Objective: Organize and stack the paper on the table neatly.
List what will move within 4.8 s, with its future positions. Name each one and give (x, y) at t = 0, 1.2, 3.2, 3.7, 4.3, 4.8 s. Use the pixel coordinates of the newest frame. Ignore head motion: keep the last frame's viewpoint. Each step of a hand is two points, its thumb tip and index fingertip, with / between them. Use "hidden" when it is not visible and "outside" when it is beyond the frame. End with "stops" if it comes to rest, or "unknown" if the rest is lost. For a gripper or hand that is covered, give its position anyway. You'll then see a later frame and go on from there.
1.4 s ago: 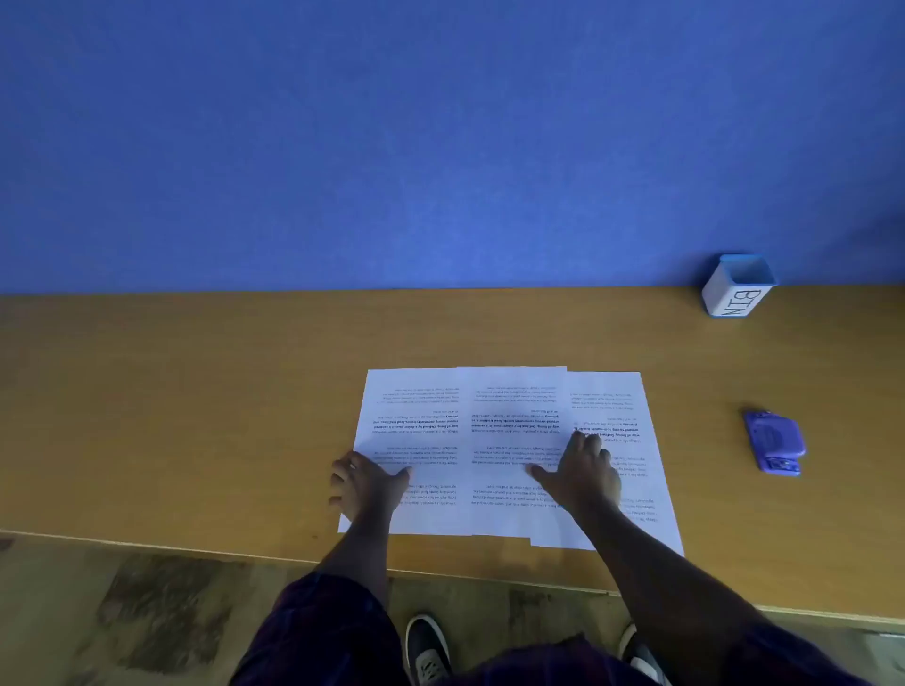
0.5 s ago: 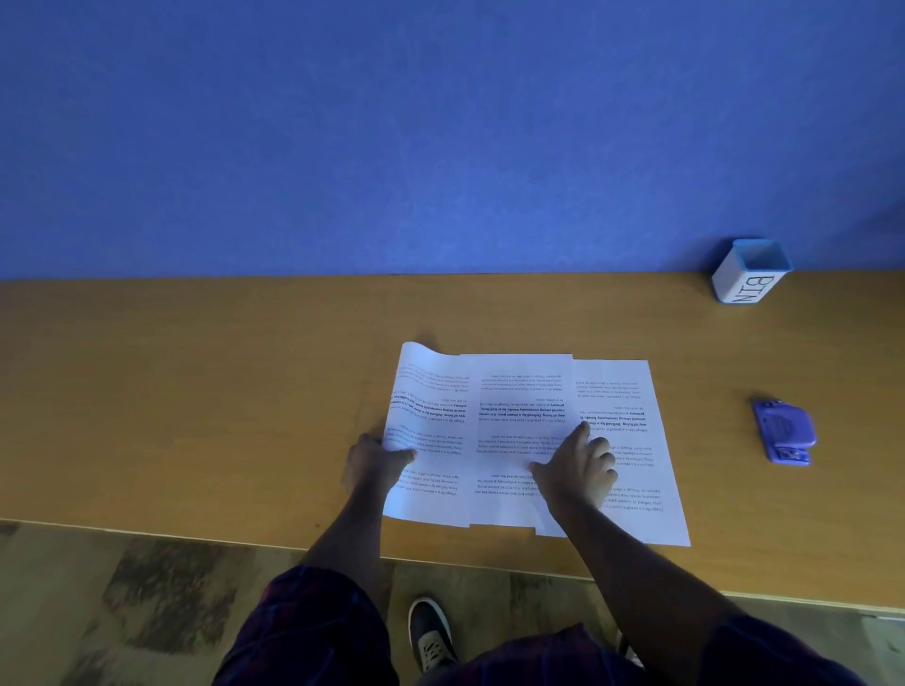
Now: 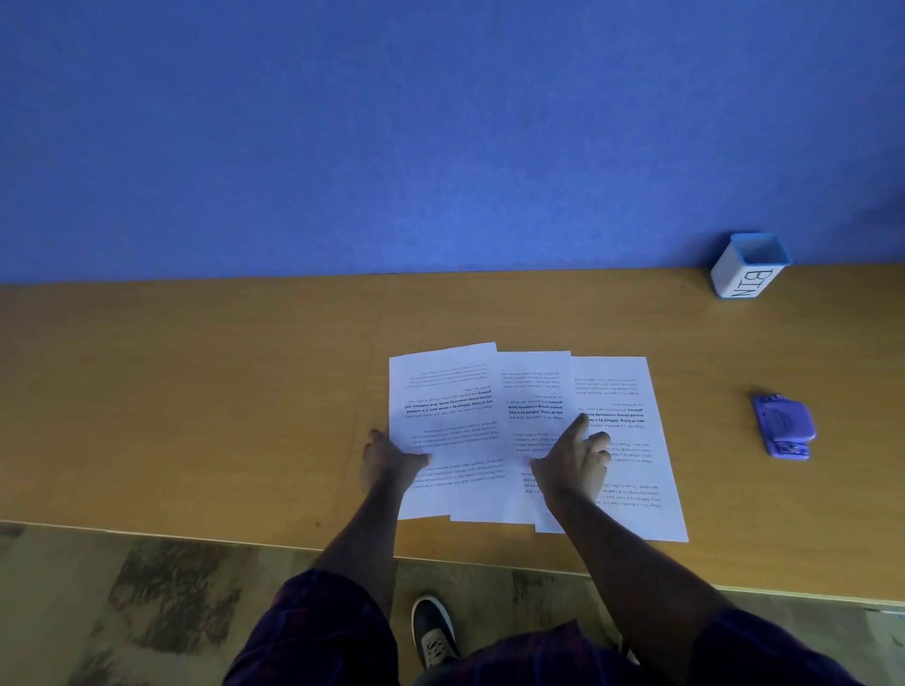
printed white paper sheet: (450, 429) (484, 440) (497, 439) (509, 445) (513, 446) (518, 452)
printed white paper sheet: (520, 436) (540, 440) hidden hidden (532, 451) (532, 456)
left hand: (434, 460)/(382, 437) (464, 470)/(422, 437) (459, 443)/(454, 439) (465, 445)/(463, 445) (466, 447)/(459, 444) (473, 450)/(475, 444)
right hand: (534, 467)/(582, 426) (550, 455)/(583, 430) (608, 452)/(665, 442) (612, 456)/(617, 442) (592, 434)/(605, 434) (560, 443)/(560, 442)

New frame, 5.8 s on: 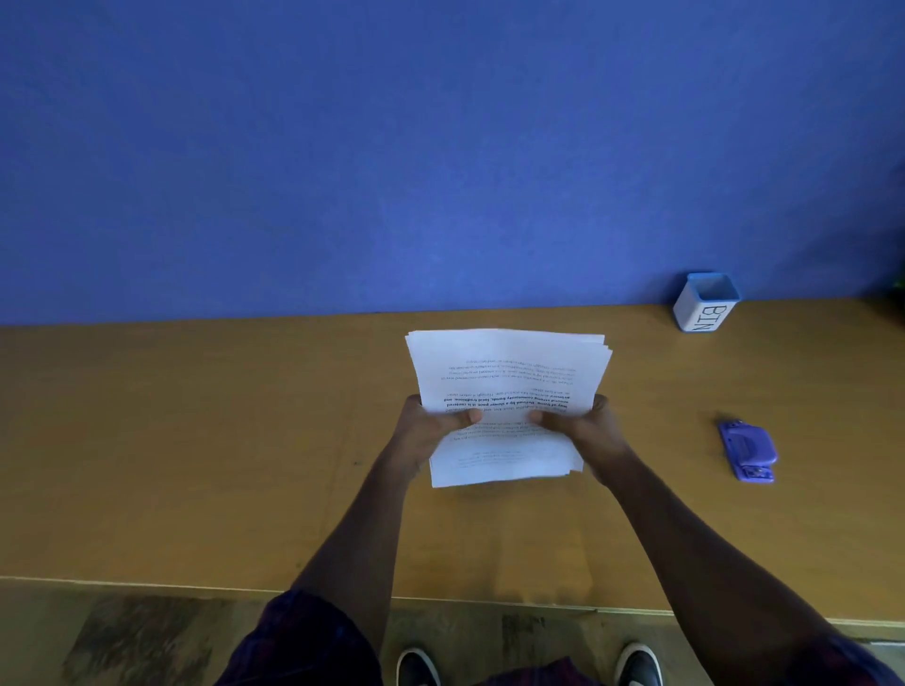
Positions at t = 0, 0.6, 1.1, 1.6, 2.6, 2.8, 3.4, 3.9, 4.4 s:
printed white paper sheet: (505, 407) (504, 426) (500, 425) (487, 401) (512, 430) (511, 422) (516, 433) (492, 376) (523, 367)
left hand: (482, 418)/(474, 398) (480, 445)/(472, 423) (470, 447)/(469, 437) (489, 441)/(475, 411) (448, 441)/(444, 426) (444, 439)/(442, 426) (445, 446)/(444, 437) (443, 431)/(438, 427) (444, 413)/(447, 412)
right hand: (531, 419)/(535, 397) (531, 444)/(535, 422) (547, 440)/(553, 421) (534, 436)/(535, 415) (572, 437)/(573, 421) (574, 435)/(573, 424) (577, 439)/(581, 429) (556, 421)/(568, 417) (549, 410)/(548, 390)

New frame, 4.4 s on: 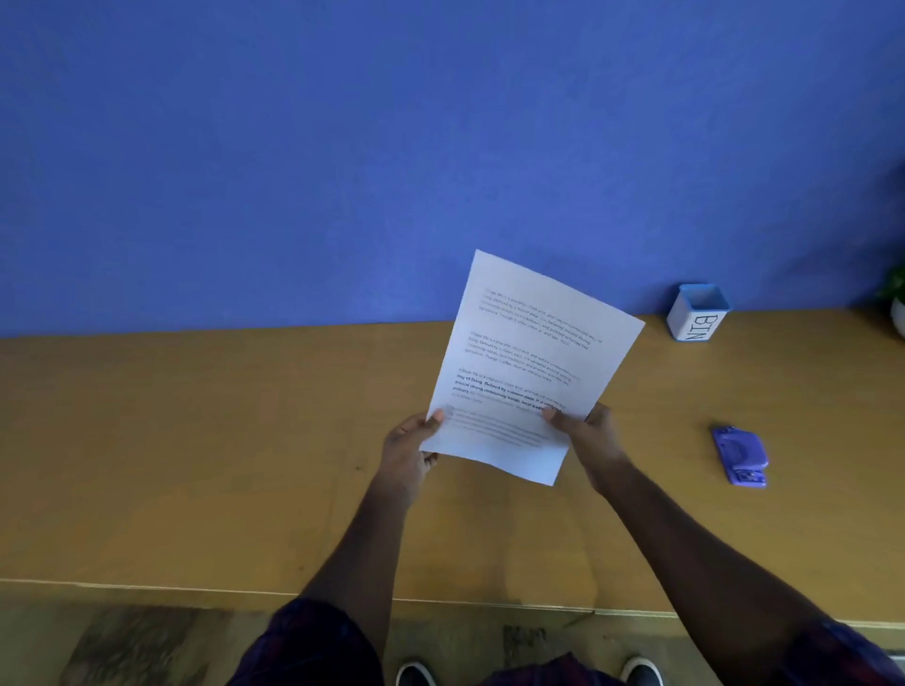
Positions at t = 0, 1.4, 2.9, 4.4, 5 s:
printed white paper sheet: (520, 372) (521, 426) (517, 446) (498, 431) (512, 479)
left hand: (445, 416)/(448, 416) (472, 438)/(466, 444) (444, 459)/(443, 447) (466, 460)/(474, 444) (455, 485)/(458, 482)
right hand: (546, 413)/(544, 394) (562, 437)/(572, 422) (576, 458)/(579, 444) (562, 464)/(563, 461) (572, 504)/(573, 506)

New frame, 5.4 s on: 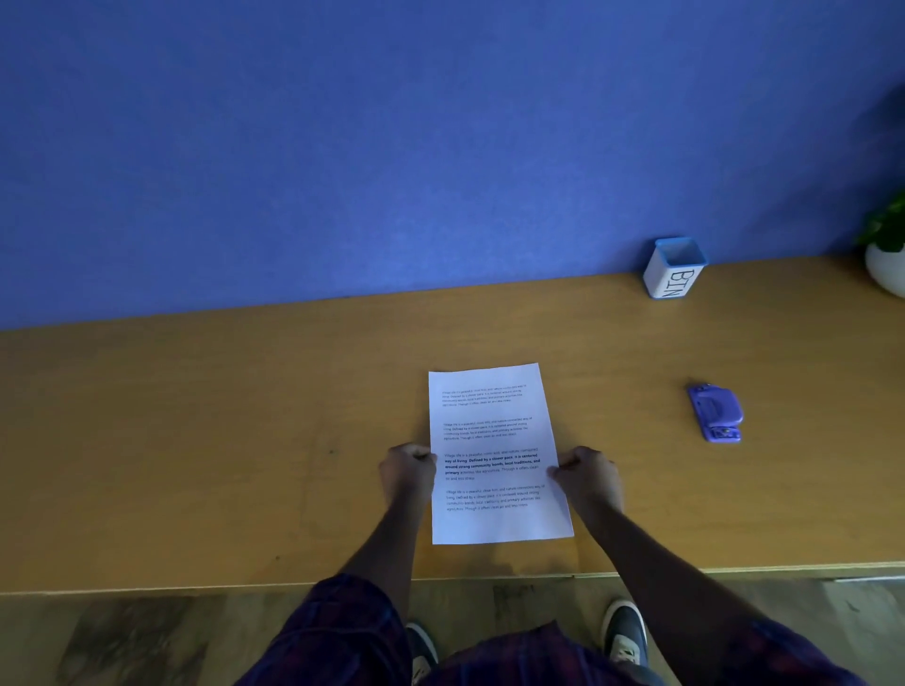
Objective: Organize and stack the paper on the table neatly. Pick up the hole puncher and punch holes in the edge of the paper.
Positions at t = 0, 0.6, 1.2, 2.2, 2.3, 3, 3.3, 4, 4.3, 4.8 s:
purple hole puncher: (717, 413) (717, 413) (717, 413) (717, 413) (718, 409) (706, 413) (667, 415) (574, 431) (576, 437) (576, 440)
left hand: (432, 458)/(432, 454) (436, 462)/(434, 458) (457, 454)/(461, 446) (705, 432)/(694, 371) (707, 429)/(699, 372) (705, 437)/(691, 376) (667, 442)/(655, 381) (567, 461)/(558, 396) (507, 443)/(467, 408) (482, 463)/(433, 444)
right hand: (553, 475)/(560, 474) (553, 469)/(574, 474) (575, 461)/(579, 466) (714, 424)/(753, 417) (714, 423)/(739, 418) (711, 416)/(714, 422) (668, 413)/(678, 428) (571, 425)/(586, 448) (576, 439)/(589, 450) (576, 442)/(590, 456)

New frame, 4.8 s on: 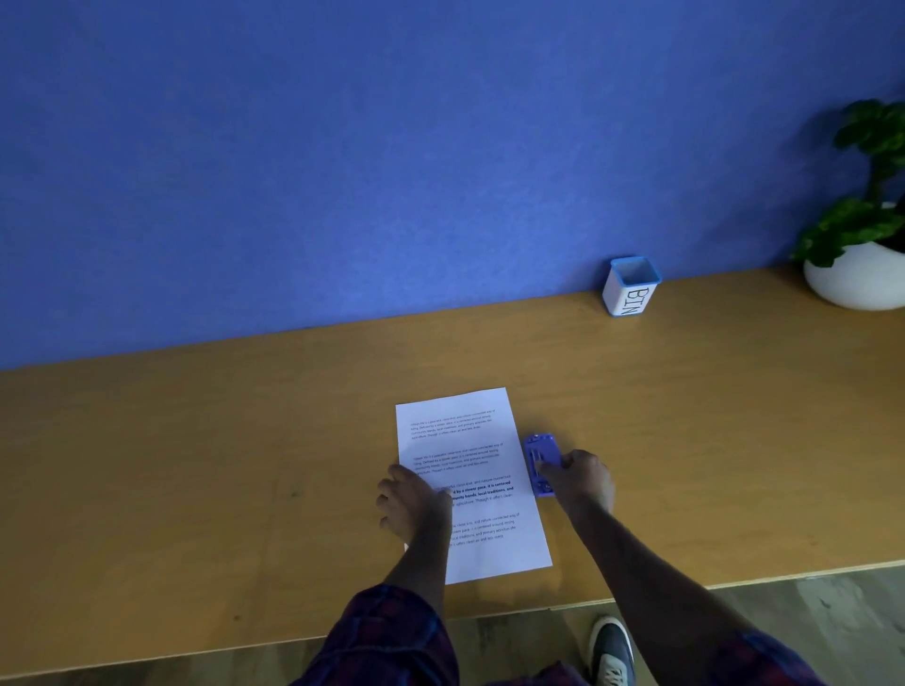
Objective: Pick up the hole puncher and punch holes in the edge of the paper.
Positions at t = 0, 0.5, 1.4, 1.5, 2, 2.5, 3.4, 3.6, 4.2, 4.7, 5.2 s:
left hand: (452, 496)/(400, 480) (455, 496)/(397, 484) (422, 482)/(401, 488) (415, 484)/(404, 490) (408, 479)/(414, 486) (416, 499)/(414, 495) (420, 490)/(418, 477) (414, 489)/(412, 479) (416, 487)/(414, 478) stops
right hand: (544, 469)/(558, 483) (543, 469)/(559, 482) (548, 465)/(562, 481) (550, 461)/(558, 468) (548, 459)/(554, 460) (549, 459)/(555, 464) stops

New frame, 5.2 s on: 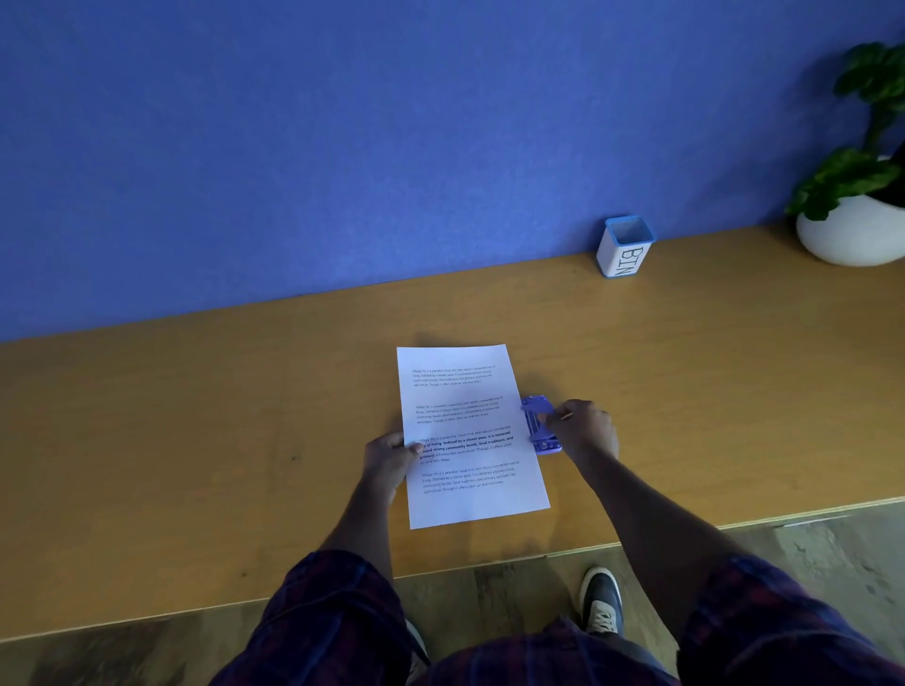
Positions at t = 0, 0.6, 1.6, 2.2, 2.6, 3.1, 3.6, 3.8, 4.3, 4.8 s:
right hand: (544, 419)/(551, 425) (547, 419)/(552, 423) (548, 415)/(557, 422) (549, 414)/(561, 423) (550, 415)/(564, 425) (544, 413)/(569, 408) (542, 416)/(569, 414) (540, 416)/(569, 419) (542, 414)/(572, 413) (548, 413)/(562, 424)

